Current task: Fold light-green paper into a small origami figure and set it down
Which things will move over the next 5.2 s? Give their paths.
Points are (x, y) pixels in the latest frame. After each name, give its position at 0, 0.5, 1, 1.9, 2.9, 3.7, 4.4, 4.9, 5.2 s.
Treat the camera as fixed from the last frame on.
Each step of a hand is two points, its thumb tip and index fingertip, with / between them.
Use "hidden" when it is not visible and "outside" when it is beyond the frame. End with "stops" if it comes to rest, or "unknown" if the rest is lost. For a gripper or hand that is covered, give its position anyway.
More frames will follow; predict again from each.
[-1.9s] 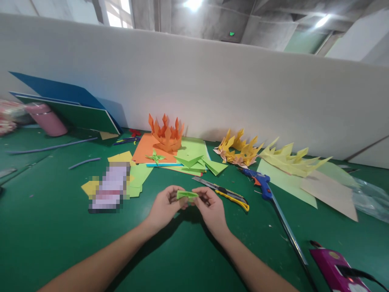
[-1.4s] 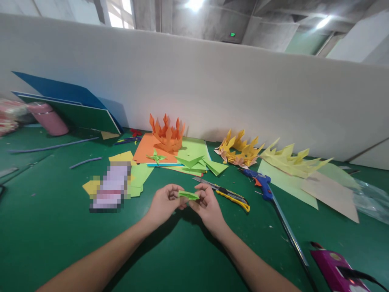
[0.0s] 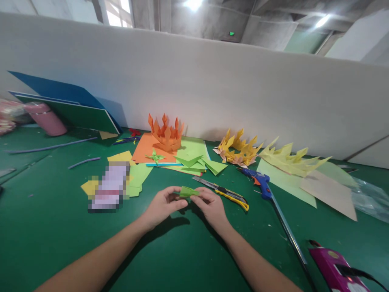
small folded light-green origami paper: (188, 192) (186, 197) (186, 198) (187, 200) (187, 196) (187, 202) stops
left hand: (190, 204)/(185, 194) (186, 195)/(179, 198) (186, 196)/(180, 194) (180, 197)/(183, 201) stops

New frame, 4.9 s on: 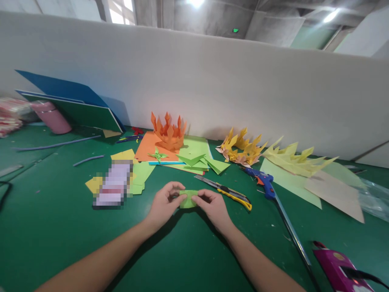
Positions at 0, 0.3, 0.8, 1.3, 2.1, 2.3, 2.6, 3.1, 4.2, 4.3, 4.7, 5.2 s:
small folded light-green origami paper: (188, 199) (189, 200) (187, 201) (190, 207) (182, 210) (184, 214) (171, 192) (186, 201) (189, 195) (187, 195) (187, 197) (190, 202)
left hand: (187, 196)/(184, 191) (185, 195)/(188, 197) (188, 197)/(183, 194) (191, 199)/(181, 192) (190, 198)/(189, 202) (192, 200)/(188, 204) (173, 180)/(167, 184) (189, 193)/(187, 190) (184, 198)/(177, 191) (181, 195)/(177, 188) (184, 194)/(178, 187) (186, 198)/(182, 190)
right hand: (191, 197)/(195, 201) (191, 198)/(197, 202) (189, 200)/(197, 205) (193, 196)/(198, 203) (188, 204)/(200, 216) (189, 202)/(193, 216) (196, 199)/(195, 212) (192, 200)/(196, 198) (198, 196)/(196, 186) (198, 197)/(196, 188) (195, 200)/(188, 197) (195, 197)/(192, 197)

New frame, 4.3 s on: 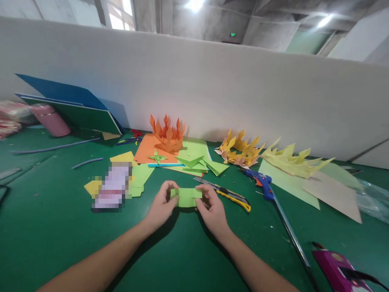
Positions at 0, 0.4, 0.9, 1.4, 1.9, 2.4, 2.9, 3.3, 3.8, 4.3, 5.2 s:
small folded light-green origami paper: (187, 197) (187, 199) (189, 205) (190, 206) (191, 206) (190, 206) (189, 204) (188, 204) (183, 197) (182, 194) (182, 193)
left hand: (180, 197)/(177, 190) (183, 196)/(178, 189) (185, 200)/(181, 192) (186, 201)/(183, 194) (186, 202)/(183, 194) (186, 204)/(182, 194) (186, 205)/(181, 196) (185, 203)/(181, 194) (183, 193)/(179, 186) (183, 190)/(176, 188) (188, 192)/(184, 192)
right hand: (197, 199)/(195, 190) (195, 202)/(188, 199) (194, 199)/(192, 199) (195, 199)/(193, 199) (195, 200)/(193, 200) (194, 202)/(194, 199) (192, 205)/(195, 194) (196, 203)/(200, 192) (187, 207)/(189, 196) (192, 200)/(192, 195) (190, 202)/(187, 205)

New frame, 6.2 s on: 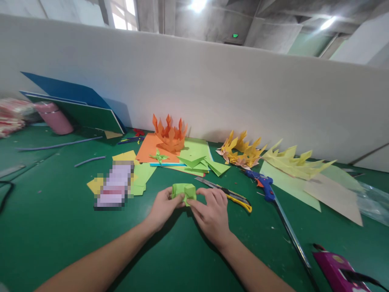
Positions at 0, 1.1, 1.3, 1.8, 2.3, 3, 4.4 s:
right hand: (191, 200)/(188, 202) (192, 201)/(188, 202) (192, 202)/(188, 202) (191, 201)/(189, 205) (190, 202)/(189, 204) (191, 202)/(188, 204) (198, 199)/(195, 190)

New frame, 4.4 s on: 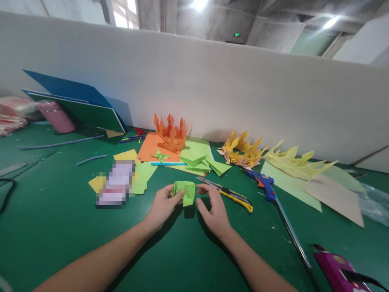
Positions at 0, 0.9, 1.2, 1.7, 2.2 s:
small folded light-green origami paper: (185, 192) (188, 194) (189, 194) (187, 199) (186, 204)
left hand: (190, 190)/(185, 191) (195, 198)/(189, 194) (194, 197)/(188, 194) (195, 198)/(187, 197) (189, 190)/(185, 193)
right hand: (199, 199)/(196, 190) (193, 198)/(199, 206) (194, 199)/(199, 207) (191, 202)/(197, 210) (195, 198)/(198, 204)

